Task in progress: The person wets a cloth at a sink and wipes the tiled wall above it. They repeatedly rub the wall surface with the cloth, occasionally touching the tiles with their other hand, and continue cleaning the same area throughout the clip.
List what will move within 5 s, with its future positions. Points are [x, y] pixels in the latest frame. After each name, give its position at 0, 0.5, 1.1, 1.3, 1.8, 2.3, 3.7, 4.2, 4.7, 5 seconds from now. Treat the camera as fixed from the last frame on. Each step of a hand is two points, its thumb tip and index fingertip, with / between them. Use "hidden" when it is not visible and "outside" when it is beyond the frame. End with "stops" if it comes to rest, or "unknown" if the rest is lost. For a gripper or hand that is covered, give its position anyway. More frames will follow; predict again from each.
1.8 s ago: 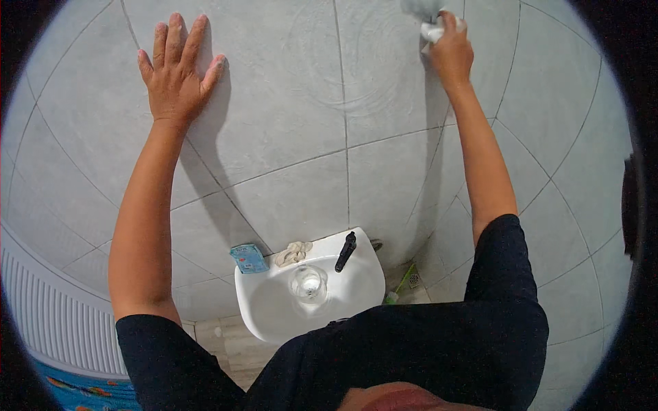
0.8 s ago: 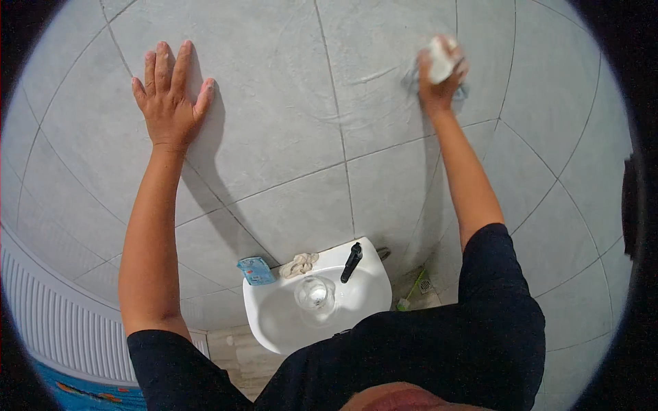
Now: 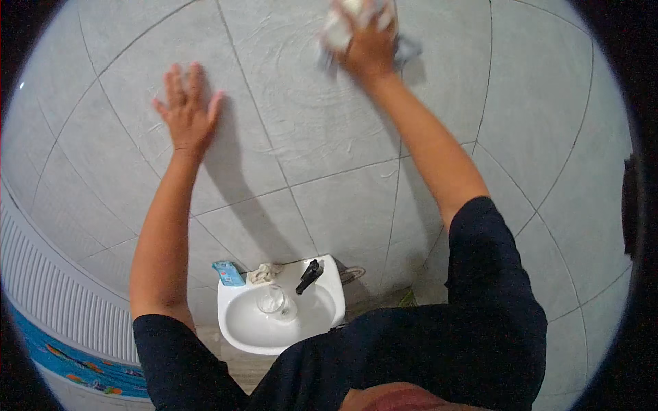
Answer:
white and grey cloth: [360, 36] outside [287, 11] [329, 17] outside outside [384, 72] [402, 100] [459, 140] [456, 115]
left hand: [218, 96]/[196, 66] [255, 82]/[236, 46] [254, 85]/[235, 49] [256, 87]/[236, 51] [250, 90]/[231, 55] [243, 92]/[225, 57] [234, 89]/[218, 56] [235, 88]/[220, 54] [230, 87]/[214, 54] [231, 87]/[215, 55]
right hand: [336, 48]/[347, 12] outside [268, 17]/outside [306, 17]/outside [286, 9]/outside outside [365, 70]/[367, 40] [379, 102]/[396, 74] [446, 126]/[468, 120] [441, 107]/[466, 99]

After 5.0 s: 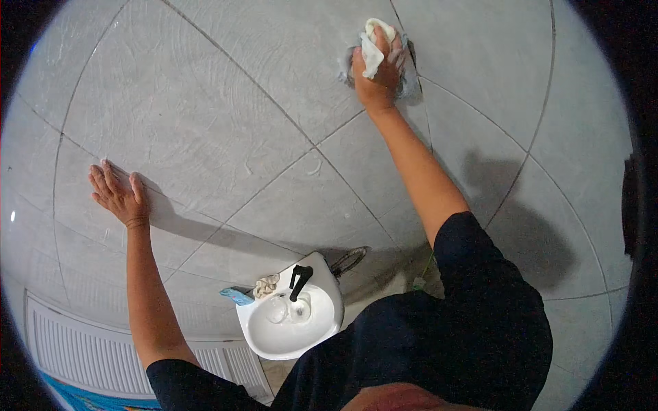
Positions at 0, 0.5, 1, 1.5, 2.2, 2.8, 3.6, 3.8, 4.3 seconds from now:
white and grey cloth: [375, 57] [351, 77] [305, 82] [259, 116] [236, 141] [267, 148] [224, 191] [143, 163] [253, 215]
left hand: [133, 172]/[104, 162] [134, 170]/[105, 159] [137, 167]/[107, 158] [232, 180]/[213, 157] [248, 181]/[220, 158] [260, 174]/[250, 156] [232, 208]/[204, 198] [158, 175]/[123, 169] [248, 230]/[237, 212]
right hand: [354, 56]/[377, 32] [330, 80]/[348, 50] [286, 101]/[265, 84] [256, 125]/[221, 124] [236, 156]/[207, 148] [282, 167]/[261, 146] [240, 198]/[223, 185] [157, 166]/[140, 145] [268, 220]/[262, 213]

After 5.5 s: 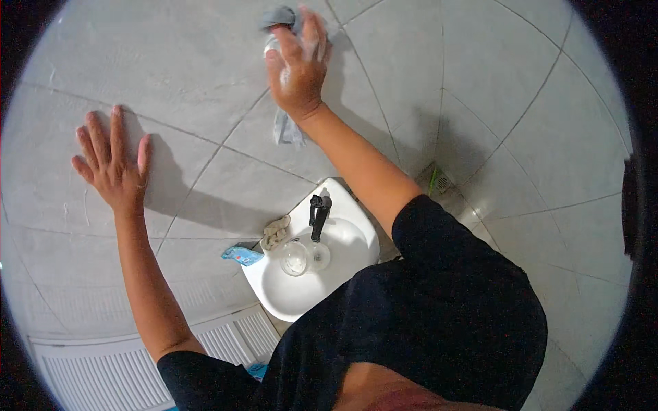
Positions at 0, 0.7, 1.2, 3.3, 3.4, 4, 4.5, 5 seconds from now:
white and grey cloth: [286, 49] [355, 94] [337, 148] [385, 128] [390, 130] [415, 97] [379, 19] [436, 92]
right hand: [273, 58]/[285, 29] [352, 92]/[367, 77] [345, 149]/[352, 152] [377, 116]/[384, 118] [374, 123]/[382, 122] [418, 89]/[419, 85] [402, 2]/outside [414, 91]/[427, 88]

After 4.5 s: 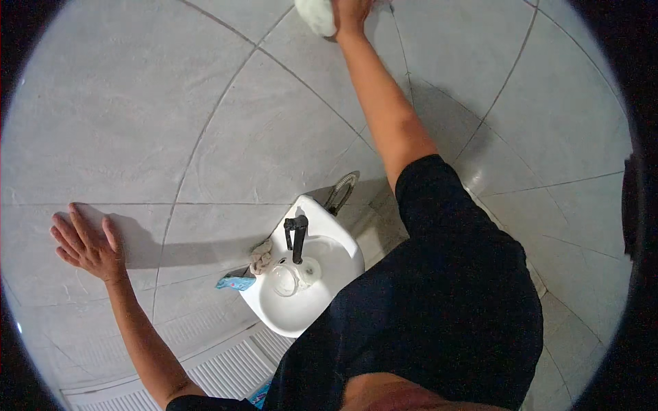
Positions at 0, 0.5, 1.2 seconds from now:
white and grey cloth: [321, 14] [401, 77] [377, 51]
right hand: outside [376, 81]/[391, 75] [375, 38]/[370, 38]

